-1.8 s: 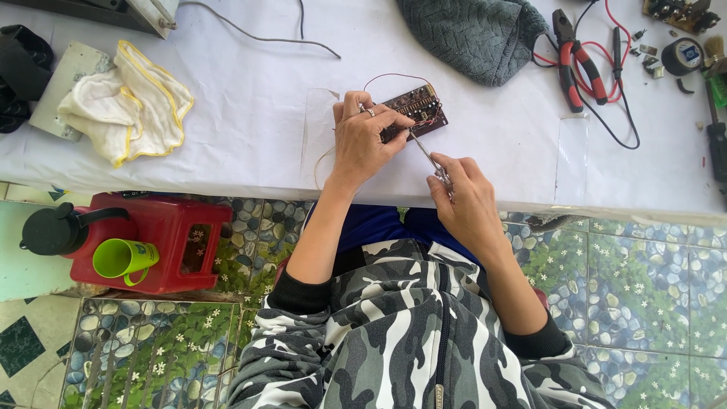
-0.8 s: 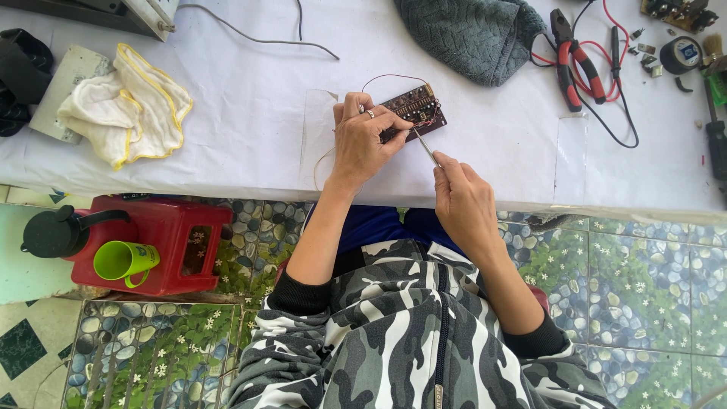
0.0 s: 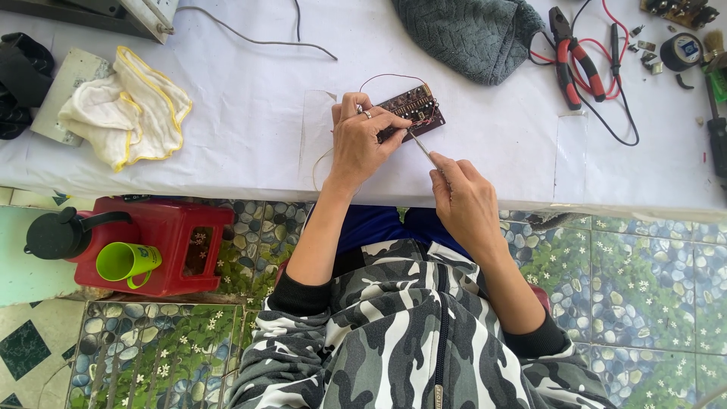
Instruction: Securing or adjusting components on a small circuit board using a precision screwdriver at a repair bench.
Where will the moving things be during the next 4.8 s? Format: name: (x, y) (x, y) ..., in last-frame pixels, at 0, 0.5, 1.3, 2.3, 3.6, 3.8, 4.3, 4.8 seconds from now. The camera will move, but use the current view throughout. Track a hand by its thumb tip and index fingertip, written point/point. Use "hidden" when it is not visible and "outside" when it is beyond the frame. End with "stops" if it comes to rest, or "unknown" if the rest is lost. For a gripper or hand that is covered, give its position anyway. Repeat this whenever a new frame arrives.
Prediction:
clear-handled precision screwdriver: (433, 160) (431, 161) (433, 157) (427, 154) (423, 148) (419, 146) (420, 144) (434, 138)
left hand: (404, 130)/(407, 127) (403, 129)/(406, 126) (403, 129)/(406, 127) (402, 130)/(406, 128) (401, 131)/(406, 127) (399, 133)/(409, 119) (401, 133)/(399, 115) (402, 135)/(403, 113)
right hand: (436, 170)/(432, 156) (436, 168)/(430, 157) (435, 161)/(431, 152) (435, 152)/(426, 151) (425, 146)/(426, 146) (423, 148)/(418, 149) (422, 146)/(420, 147) (426, 140)/(431, 131)

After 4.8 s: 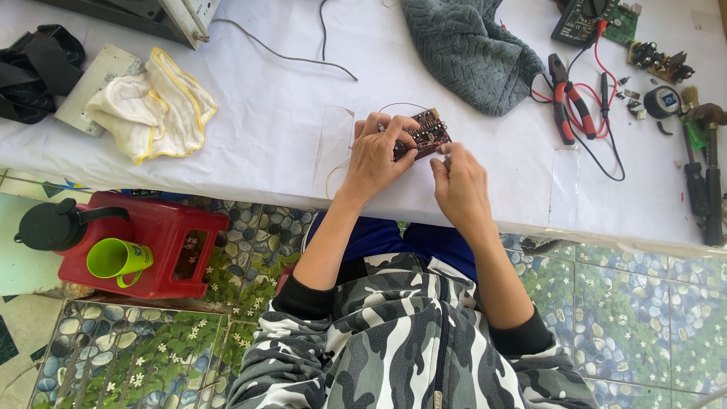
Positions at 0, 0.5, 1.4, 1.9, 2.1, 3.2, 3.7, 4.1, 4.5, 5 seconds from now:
clear-handled precision screwdriver: (444, 158) (492, 155) (441, 169) (440, 171) (442, 175) stops
left hand: (414, 153)/(418, 132) (414, 151)/(416, 144) (413, 152)/(413, 147) (413, 151)/(412, 149) (412, 149)/(412, 148) (413, 150)/(419, 145) stops
right hand: (436, 159)/(441, 151) (487, 153)/(481, 140) (453, 186)/(443, 166) (450, 186)/(443, 168) (448, 184)/(444, 171) (444, 188)/(448, 178) (441, 188)/(447, 176) (448, 179)/(446, 175) (451, 187)/(452, 177) (437, 192)/(445, 173)

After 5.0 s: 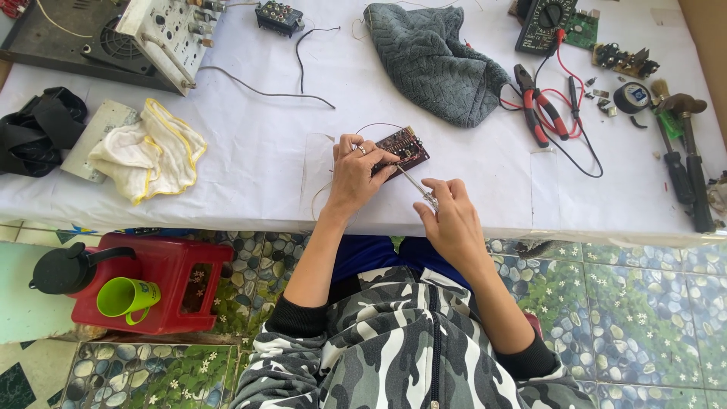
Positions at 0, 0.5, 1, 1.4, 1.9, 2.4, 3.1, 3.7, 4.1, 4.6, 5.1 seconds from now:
small dark red circuit board with wires: (398, 152) (399, 153) (399, 152) (399, 152) (400, 152) (400, 152) (389, 161) (389, 161) (396, 150) (369, 146) (369, 140)
clear-handled precision screwdriver: (424, 192) (423, 191) (427, 191) (427, 190) (423, 193) (425, 193) (494, 92) (500, 106) (491, 117) (445, 112) (491, 125)
left hand: (394, 166)/(395, 162) (394, 169)/(395, 164) (394, 168)/(396, 162) (393, 169)/(395, 163) (395, 168)/(396, 163) (394, 167)/(395, 162) (560, 282)/(589, 282) (508, 256)/(518, 236) (409, 166)/(404, 155) (374, 149)/(372, 149) (375, 140)/(370, 142)
right hand: (418, 204)/(424, 185) (423, 198)/(426, 192) (430, 199)/(430, 193) (430, 199)/(428, 192) (427, 196)/(423, 192) (424, 201)/(426, 193) (491, 105)/(496, 95) (492, 122)/(504, 108) (487, 128)/(495, 117) (450, 119)/(458, 102) (508, 111)/(512, 101)

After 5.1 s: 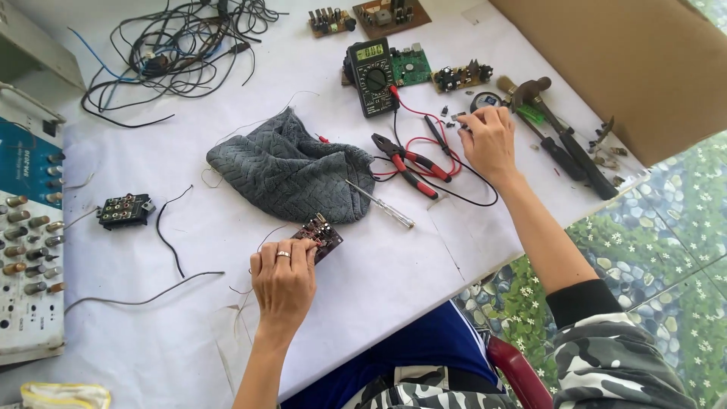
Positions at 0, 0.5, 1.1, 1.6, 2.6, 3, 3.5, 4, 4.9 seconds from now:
small dark red circuit board with wires: (309, 243) (347, 209) (352, 211) (340, 197) (346, 200) stops
left hand: (313, 245)/(309, 247) (360, 213)/(350, 220) (357, 223)/(355, 219) (346, 199)/(345, 197) (350, 209)/(346, 203) (352, 215)/(348, 209) (356, 217)/(350, 216) stops
right hand: (460, 132)/(461, 121) (552, 105)/(551, 104) (435, 211)/(432, 208) (362, 194)/(356, 194) (357, 204)/(360, 204) (358, 211)/(356, 199) (363, 213)/(359, 208) stops

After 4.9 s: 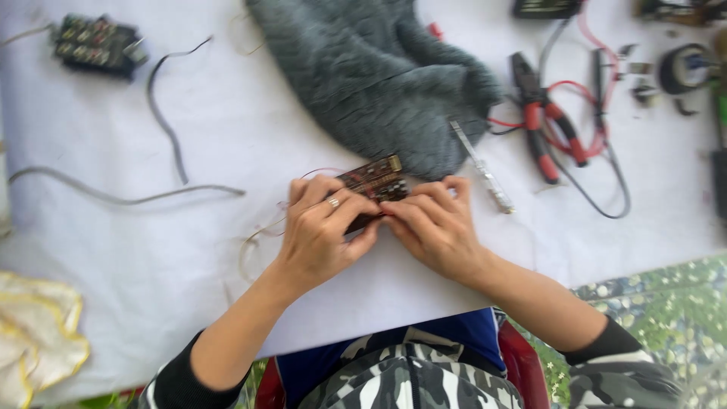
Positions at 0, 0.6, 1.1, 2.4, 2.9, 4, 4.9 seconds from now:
clear-handled precision screwdriver: (482, 168) (482, 168) (451, 250) (424, 259) stops
right hand: (389, 215)/(386, 207) (481, 200)/(504, 165) (466, 266)/(463, 241) (436, 283)/(434, 261) (438, 283)/(436, 261) (438, 285)/(438, 263) (425, 284)/(435, 261)

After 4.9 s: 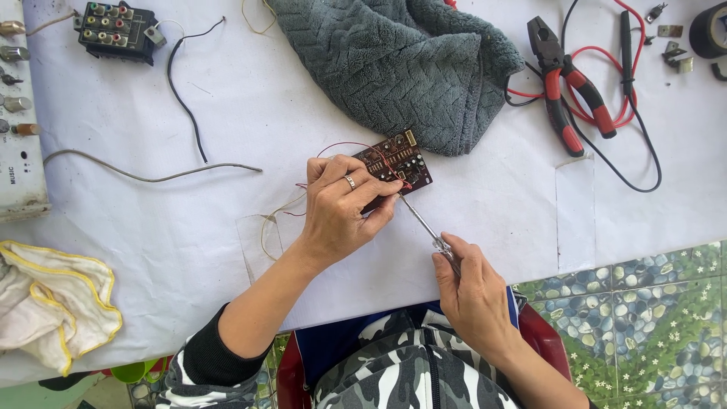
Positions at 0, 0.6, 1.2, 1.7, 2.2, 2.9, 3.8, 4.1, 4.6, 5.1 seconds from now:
right hand: (438, 262)/(448, 239) (444, 259)/(445, 238) (445, 260)/(446, 238) (444, 258)/(447, 237) (449, 252)/(447, 228) (431, 261)/(440, 232) (440, 252)/(442, 232) (439, 256)/(433, 234) (432, 248)/(437, 233) (427, 251)/(438, 236)

